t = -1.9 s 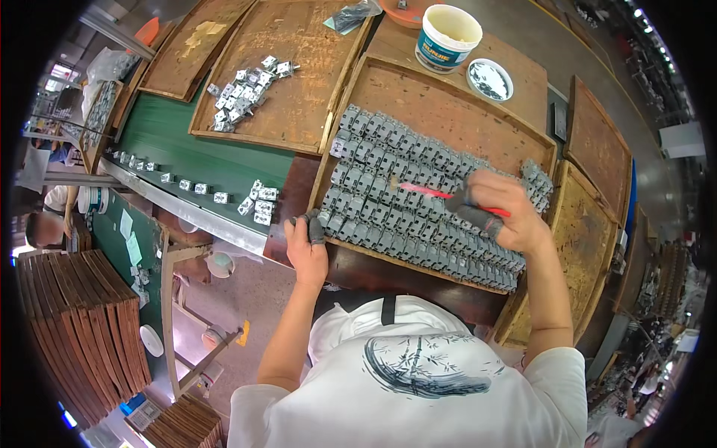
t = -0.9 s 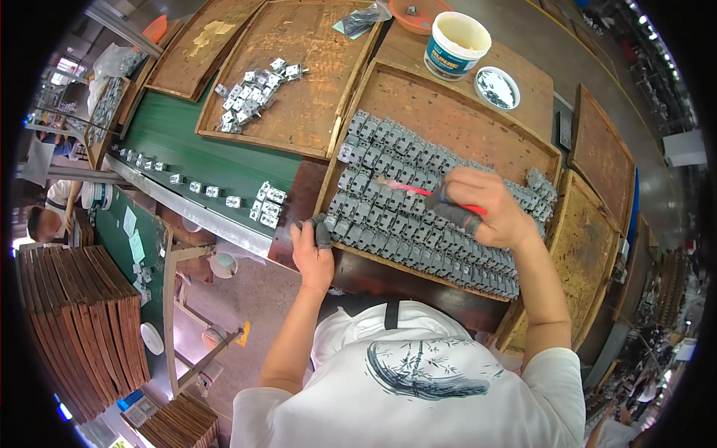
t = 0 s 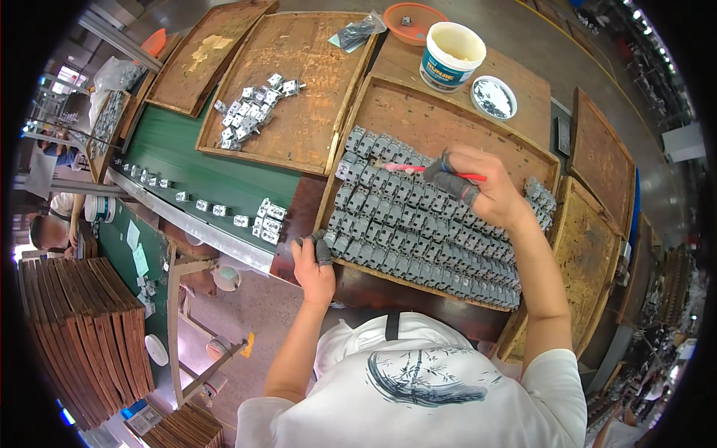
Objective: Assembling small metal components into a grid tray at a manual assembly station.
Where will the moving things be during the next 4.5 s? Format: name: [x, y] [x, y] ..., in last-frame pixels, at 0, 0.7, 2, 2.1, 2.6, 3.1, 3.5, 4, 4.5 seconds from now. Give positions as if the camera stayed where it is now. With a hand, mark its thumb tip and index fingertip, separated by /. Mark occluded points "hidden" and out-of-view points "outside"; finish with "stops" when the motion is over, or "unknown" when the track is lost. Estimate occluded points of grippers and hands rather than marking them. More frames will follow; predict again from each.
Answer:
red-handled brush: [428, 170] [441, 175] [507, 62] [488, 49] stops
wooden tray with rows of metal parts: [440, 193] [440, 193] [440, 193] [440, 193] [426, 218] [432, 215] stops
bunch of small metal parts: [269, 221] [269, 221] [269, 221] [269, 221] [269, 221] [282, 223] [293, 208] [300, 207] [286, 208]
right hand: [440, 185]/[443, 177] [452, 188]/[451, 180] [510, 63]/[503, 65] [495, 88]/[490, 92] [540, 242]/[533, 235] [431, 278]/[425, 273] [379, 303]/[374, 298] [336, 276]/[324, 268] [297, 223]/[294, 191]

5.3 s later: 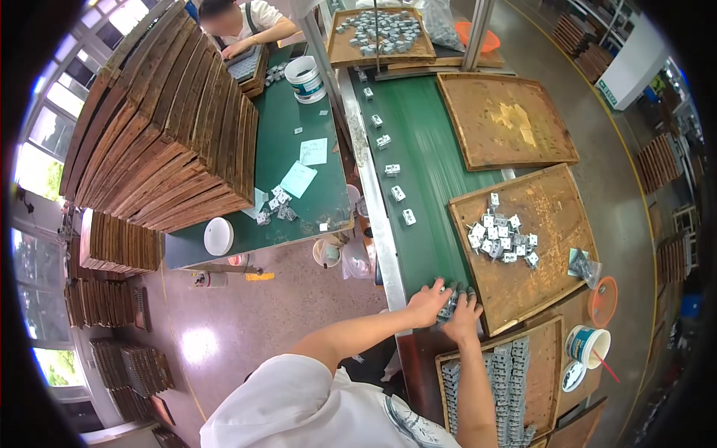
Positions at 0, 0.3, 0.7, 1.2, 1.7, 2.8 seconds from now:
bunch of small metal parts: [450, 304] [448, 310] [451, 305] [455, 309] [456, 325] [498, 267]
left hand: [427, 319]/[445, 292] [427, 323]/[444, 297] [438, 311]/[445, 291] [442, 313]/[445, 293] [442, 323]/[449, 303] [483, 260]/[495, 241]
right hand: [440, 324]/[459, 295] [441, 326]/[456, 301] [443, 319]/[459, 299] [452, 324]/[462, 303] [452, 334]/[466, 313] [500, 376]/[503, 368]

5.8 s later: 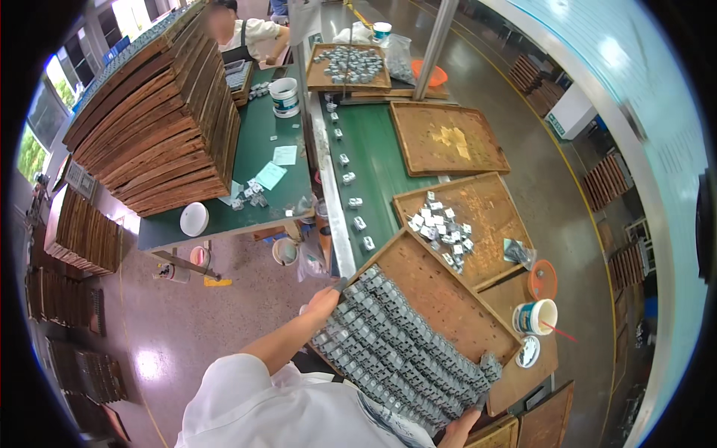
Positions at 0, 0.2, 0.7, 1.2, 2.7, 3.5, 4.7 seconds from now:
wooden tray with rows of metal parts: [412, 330] [381, 304] [286, 270] [251, 336] [259, 359] [236, 381] [230, 413]
left hand: [338, 287]/[343, 291] [294, 281]/[303, 285] [204, 292]/[222, 293] [210, 380]/[219, 369] [262, 408]/[263, 395] [260, 429]/[256, 415] outside
right hand: [484, 388]/[477, 378] [469, 357]/[459, 349] [387, 264]/[382, 264] [316, 292]/[319, 286] [270, 290]/[269, 294] [229, 313]/[233, 313] [216, 348]/[218, 346]

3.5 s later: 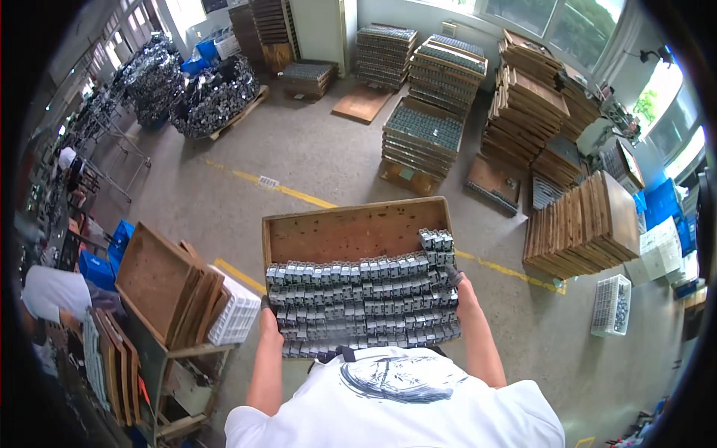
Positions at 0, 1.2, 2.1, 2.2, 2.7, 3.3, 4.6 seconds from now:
wooden tray with rows of metal parts: [361, 280] [310, 278] [312, 278] [308, 285] [317, 279] [260, 238] [271, 239]
left hand: [264, 295]/[284, 292] [213, 283]/[231, 282] [209, 286]/[226, 287] [209, 294]/[227, 296] [204, 283]/[222, 286] [178, 225]/[197, 236] [172, 232]/[188, 245]
right hand: [448, 269]/[442, 272] [404, 253]/[397, 253] [402, 248]/[392, 253] [401, 254]/[394, 258] [387, 247]/[387, 255] [339, 189]/[346, 211] [361, 183]/[360, 204]

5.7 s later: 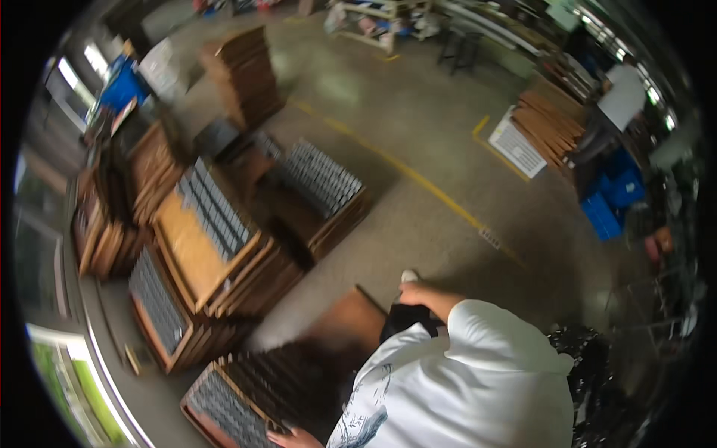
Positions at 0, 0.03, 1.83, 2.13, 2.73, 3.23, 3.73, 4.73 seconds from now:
empty yellowish wooden tray: hidden hidden [526, 39] [526, 39] [526, 39] [536, 100] [563, 164] [478, 88]
left hand: [284, 420]/[263, 427] [280, 411]/[260, 415] [281, 231]/[283, 222] [311, 195]/[308, 200] [359, 175]/[362, 169] [350, 168]/[350, 165] [375, 163]/[373, 167] [365, 170]/[363, 171]
right hand: [407, 298]/[408, 294] [400, 301]/[398, 297] [447, 213]/[444, 214] [446, 232]/[444, 233] [489, 188]/[483, 191] [511, 202]/[497, 216] [560, 268]/[561, 270] [515, 187]/[513, 186]

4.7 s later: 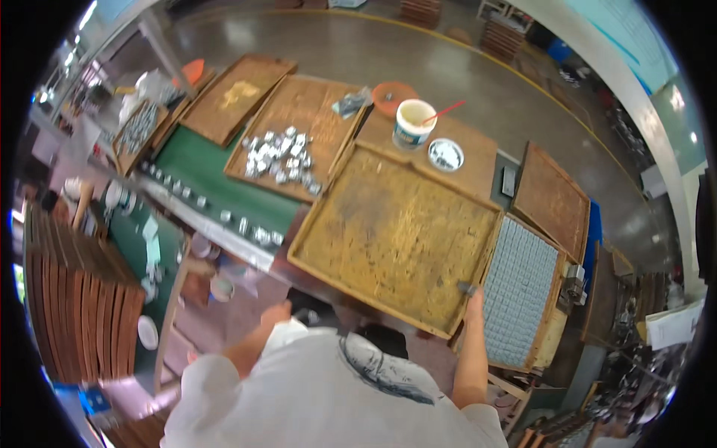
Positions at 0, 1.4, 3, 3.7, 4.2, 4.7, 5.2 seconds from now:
empty yellowish wooden tray: [394, 237] [441, 275] stops
bunch of small metal parts: [261, 234] [261, 234] [261, 234] [357, 300] [303, 274] [308, 269] [340, 272]
left hand: [288, 311]/[287, 308] [232, 334]/[229, 331] [284, 289]/[267, 286] [213, 213]/[192, 203] [264, 254]/[255, 239] [274, 251]/[267, 236] [300, 255]/[297, 244]
right hand: [466, 282]/[463, 275] outside [462, 330]/[464, 320] [337, 311]/[341, 277] [298, 279]/[287, 253] [307, 275]/[295, 258] [337, 288]/[328, 267]

